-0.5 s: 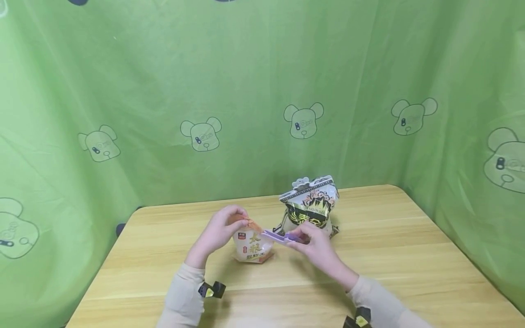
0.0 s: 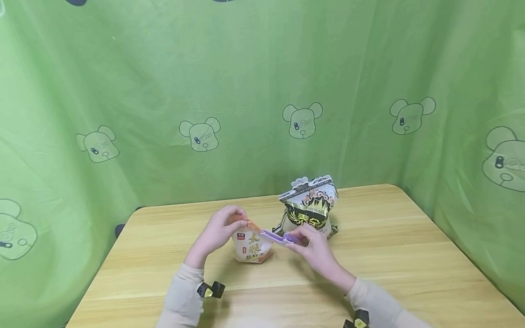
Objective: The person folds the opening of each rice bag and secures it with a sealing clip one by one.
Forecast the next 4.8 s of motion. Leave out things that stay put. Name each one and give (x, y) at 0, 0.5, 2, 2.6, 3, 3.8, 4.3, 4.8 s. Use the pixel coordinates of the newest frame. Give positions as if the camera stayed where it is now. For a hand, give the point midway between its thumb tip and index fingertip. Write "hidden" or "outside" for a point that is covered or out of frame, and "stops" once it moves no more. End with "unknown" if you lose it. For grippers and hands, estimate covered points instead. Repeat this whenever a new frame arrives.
purple sealing clip: (279, 239) (277, 239) (272, 240) (271, 239) (270, 237) (267, 235) stops
left hand: (260, 220) (259, 221) (259, 221) (259, 222) (259, 222) (259, 221) (257, 220) (247, 216)
right hand: (300, 240) (298, 242) (292, 240) (292, 239) (289, 237) (287, 234) stops

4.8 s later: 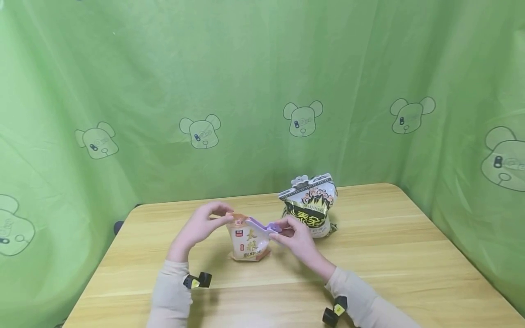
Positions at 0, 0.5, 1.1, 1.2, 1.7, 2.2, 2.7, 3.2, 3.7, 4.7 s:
purple sealing clip: (266, 231) (266, 230) (266, 229) (266, 229) (264, 230) (260, 227) (258, 226) (254, 225) stops
right hand: (285, 229) (285, 229) (286, 230) (286, 230) (285, 230) (281, 228) (279, 226) (275, 224) stops

